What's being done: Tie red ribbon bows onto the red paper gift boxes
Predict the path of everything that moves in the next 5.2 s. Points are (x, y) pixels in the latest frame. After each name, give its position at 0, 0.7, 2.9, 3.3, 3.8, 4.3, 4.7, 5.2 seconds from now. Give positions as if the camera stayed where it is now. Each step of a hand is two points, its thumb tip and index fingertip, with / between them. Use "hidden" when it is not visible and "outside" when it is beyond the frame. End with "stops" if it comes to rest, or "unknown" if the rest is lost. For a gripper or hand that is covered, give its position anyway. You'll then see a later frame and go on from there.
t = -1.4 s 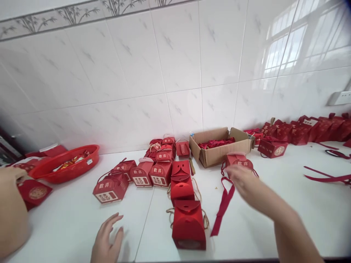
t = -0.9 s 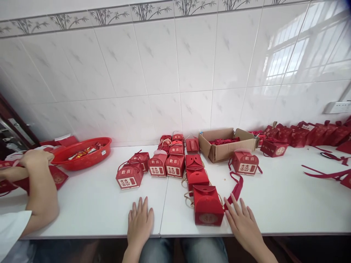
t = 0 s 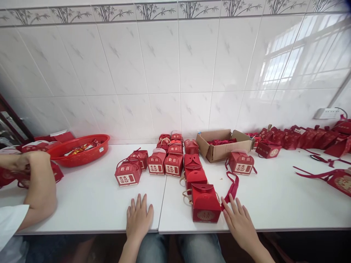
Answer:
red gift box with gold emblem: (206, 203) (206, 203) (206, 203) (206, 203) (201, 203) (198, 199) (194, 176) (194, 176)
red gift box with gold emblem: (196, 178) (196, 178) (196, 178) (196, 178) (196, 178) (195, 177) (192, 159) (193, 160)
red gift box with gold emblem: (192, 161) (192, 161) (192, 161) (192, 161) (192, 161) (192, 161) (192, 149) (192, 149)
right hand: (224, 214)/(222, 199) (240, 186)/(242, 177) (191, 135)/(194, 129) (227, 201)/(226, 196) (207, 215)/(212, 192) (207, 210)/(207, 189) (201, 188)/(200, 175) (202, 190)/(204, 187)

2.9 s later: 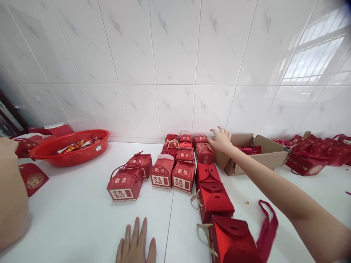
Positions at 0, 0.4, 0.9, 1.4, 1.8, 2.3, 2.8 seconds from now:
red gift box with gold emblem: (235, 243) (235, 243) (226, 245) (218, 233) (209, 194) (210, 193) (195, 206)
red gift box with gold emblem: (215, 202) (215, 202) (215, 202) (215, 200) (209, 171) (210, 173) (215, 184)
red gift box with gold emblem: (208, 176) (208, 176) (208, 176) (208, 176) (209, 157) (210, 157) (213, 161)
red ribbon: (268, 230) (268, 230) (268, 230) (268, 230) (266, 220) (276, 226) (276, 226)
left hand: (150, 241)/(144, 220) (151, 238)/(144, 218) outside/(173, 225) (210, 252)/(203, 224) (206, 218)/(199, 197) (209, 222)/(196, 197) (188, 212)/(175, 194)
right hand: (208, 138)/(211, 131) (280, 261)/(274, 249) outside/(247, 233) (236, 259)/(235, 223) (223, 216)/(221, 195) (225, 219)/(226, 214) (243, 238)/(231, 222)

